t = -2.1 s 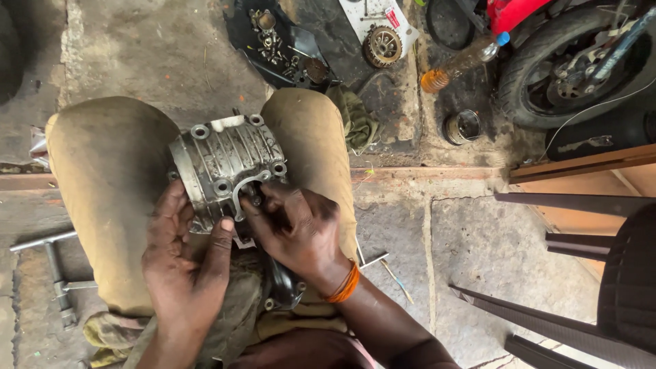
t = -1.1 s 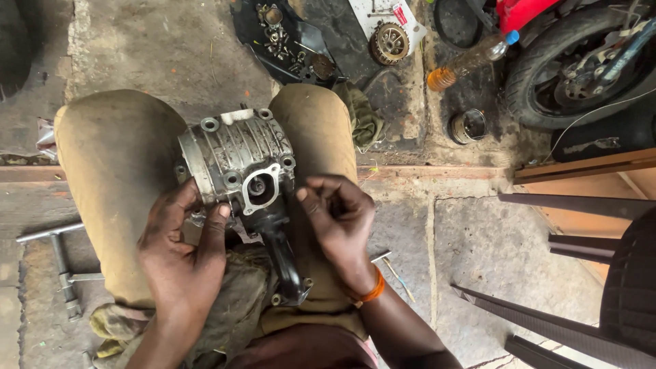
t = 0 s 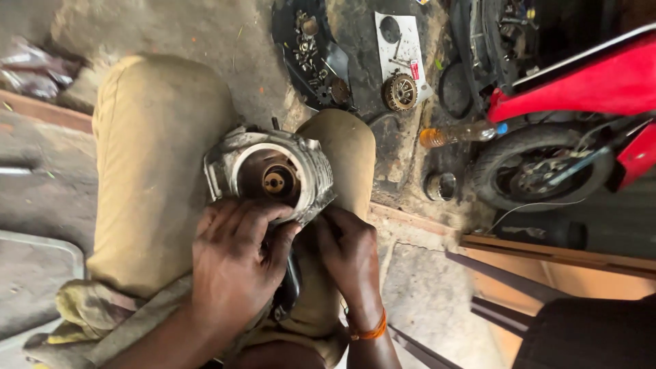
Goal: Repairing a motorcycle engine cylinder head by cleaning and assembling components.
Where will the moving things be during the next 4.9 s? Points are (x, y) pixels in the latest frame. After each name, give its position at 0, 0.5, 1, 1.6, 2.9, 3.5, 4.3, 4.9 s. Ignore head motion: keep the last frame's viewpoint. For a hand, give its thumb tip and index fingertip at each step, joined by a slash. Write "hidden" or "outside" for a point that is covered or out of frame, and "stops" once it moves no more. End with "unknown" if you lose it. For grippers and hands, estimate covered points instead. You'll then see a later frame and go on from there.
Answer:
finned metal cylinder head with black intake pipe: (270, 176) (259, 186) (259, 186) (259, 186) (294, 169) (288, 177) (271, 203) (261, 201)
short steel rocker shaft pin: hidden hidden (279, 266) (288, 299) (355, 221) (358, 210) (300, 202) (282, 205)
left hand: (292, 225)/(284, 204) (274, 271)/(252, 243) (274, 292)/(277, 264) (294, 316)/(289, 304) (258, 175)/(233, 125) (261, 222)/(226, 170) (306, 289)/(300, 259) (304, 284)/(301, 259)
right hand: (322, 222)/(323, 214) (364, 225)/(350, 223) (308, 250)/(299, 225) (308, 283)/(298, 284) (373, 223)/(365, 217) (376, 220)/(368, 206) (321, 211)/(320, 191) (302, 214)/(301, 199)

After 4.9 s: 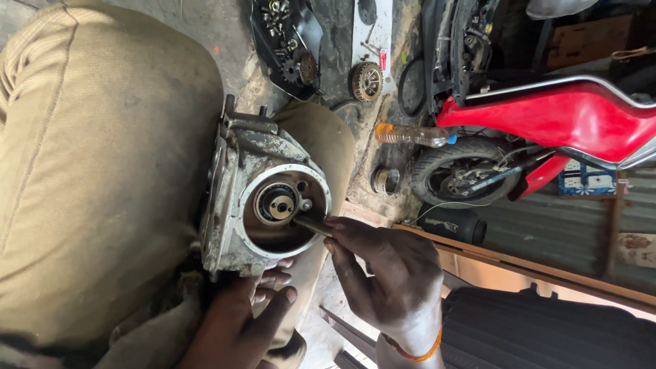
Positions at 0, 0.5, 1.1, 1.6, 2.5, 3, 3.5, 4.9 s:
finned metal cylinder head with black intake pipe: (264, 199) (266, 194) (265, 196) (266, 194) (303, 187) (327, 177) (321, 173) (302, 150)
short steel rocker shaft pin: (314, 225) (306, 224) (301, 225) (304, 227) (323, 218) hidden hidden (317, 133)
left hand: (290, 297)/(287, 265) (285, 256)/(296, 250) (285, 247)/(301, 247) (282, 246)/(297, 250) (319, 311)/(320, 301) (363, 238)/(383, 215) (368, 237)/(368, 209) (319, 152)/(302, 154)
right hand: (333, 239)/(345, 228) (324, 242)/(325, 221) (317, 255)/(317, 235) (317, 255)/(320, 238) (326, 236)/(357, 252) (342, 243)/(351, 234) (351, 262)/(350, 252) (374, 224)/(373, 206)

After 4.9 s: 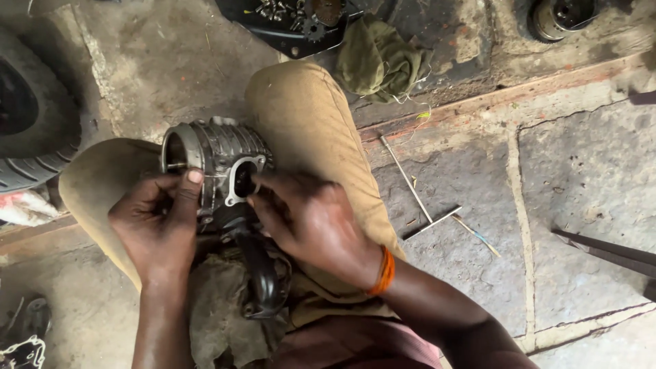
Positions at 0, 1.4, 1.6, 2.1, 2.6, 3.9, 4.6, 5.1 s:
finned metal cylinder head with black intake pipe: (215, 169) (214, 178) (214, 175) (213, 175) (211, 177) (231, 234) (250, 238) (232, 237)
short steel rocker shaft pin: (176, 166) hidden hidden (189, 177) (191, 177) hidden hidden (246, 264)
left hand: (193, 174)/(187, 185) (193, 169)/(203, 166) (192, 179)/(199, 175) (181, 183)/(182, 168) (171, 185)/(183, 165) (181, 266)/(153, 241) (288, 313)/(263, 295) (251, 288)/(224, 297)
right hand: (255, 204)/(261, 181) (246, 192)/(249, 181) (246, 192)/(251, 182) (248, 195)/(253, 186) (249, 194)/(252, 186) (330, 194)/(298, 165) (187, 153)/(166, 154) (185, 149)/(159, 158)

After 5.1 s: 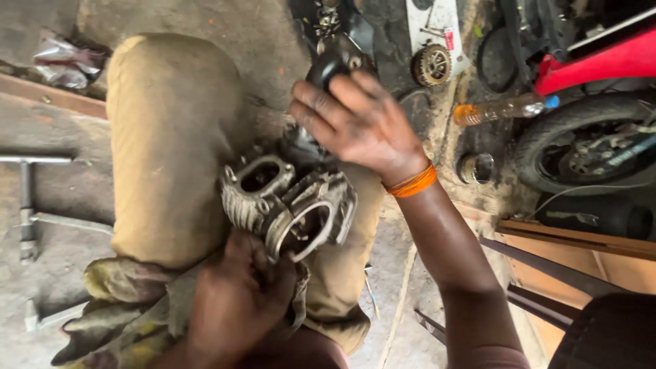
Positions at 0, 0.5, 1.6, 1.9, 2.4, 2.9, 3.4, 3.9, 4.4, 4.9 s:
finned metal cylinder head with black intake pipe: (287, 205) (293, 163) (315, 171) (313, 170) (283, 163) (277, 157) (285, 159) (289, 158) (292, 156) (297, 158)
short steel rocker shaft pin: (298, 235) (298, 235) (303, 195) (304, 185) (353, 185) (343, 185) (340, 178) (328, 167) (325, 160) hidden
left hand: (293, 260)/(262, 259) (291, 223)/(261, 213) (280, 142)/(276, 130) (266, 136)/(261, 127) (263, 119)/(262, 114) (267, 113)/(262, 111) (275, 117)/(267, 119) (282, 119)/(270, 116) (285, 118)/(274, 115) (295, 121)/(277, 119)
right hand: (322, 112)/(297, 105) (344, 87)/(326, 69) (321, 198)/(341, 177) (326, 194)/(340, 177) (392, 190)/(395, 194) (373, 194)/(380, 181) (367, 194)/(379, 176) (359, 183)/(369, 163) (355, 174)/(363, 152) (355, 173)/(356, 153)

